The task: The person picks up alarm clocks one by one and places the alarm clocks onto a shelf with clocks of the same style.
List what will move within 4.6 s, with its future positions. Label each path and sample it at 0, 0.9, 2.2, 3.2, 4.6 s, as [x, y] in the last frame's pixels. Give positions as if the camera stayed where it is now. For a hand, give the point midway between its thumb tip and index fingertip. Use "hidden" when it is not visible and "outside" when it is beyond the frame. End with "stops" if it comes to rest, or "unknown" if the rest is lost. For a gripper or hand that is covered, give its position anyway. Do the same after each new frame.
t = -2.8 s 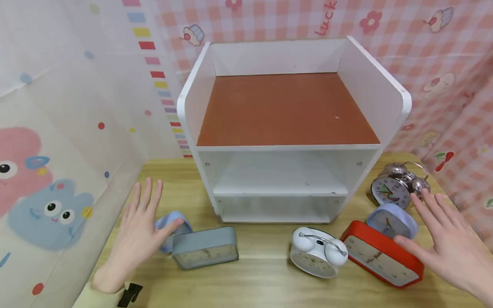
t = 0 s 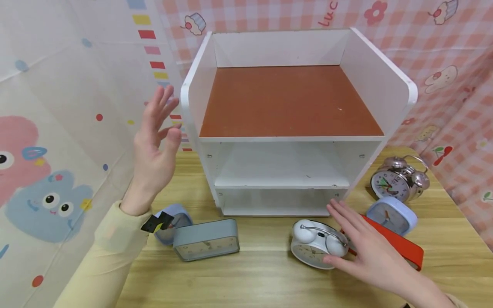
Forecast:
white twin-bell alarm clock: [317, 244] [317, 244] [315, 243] [311, 238] [308, 189]
left hand: [175, 107] [190, 96] stops
right hand: [318, 228] [314, 231] [306, 232] [303, 227] [306, 182]

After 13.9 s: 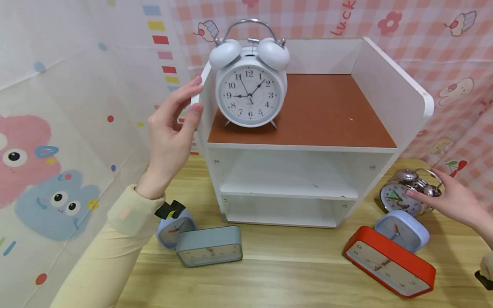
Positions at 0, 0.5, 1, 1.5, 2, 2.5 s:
right hand: [413, 178] [409, 181] [404, 185] [404, 186] [405, 186] [414, 179]

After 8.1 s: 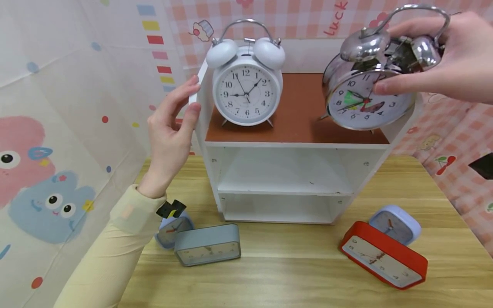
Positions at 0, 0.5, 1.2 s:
silver twin-bell alarm clock: [371, 88] [362, 91] [355, 87]
right hand: [377, 69] [363, 72] [356, 71]

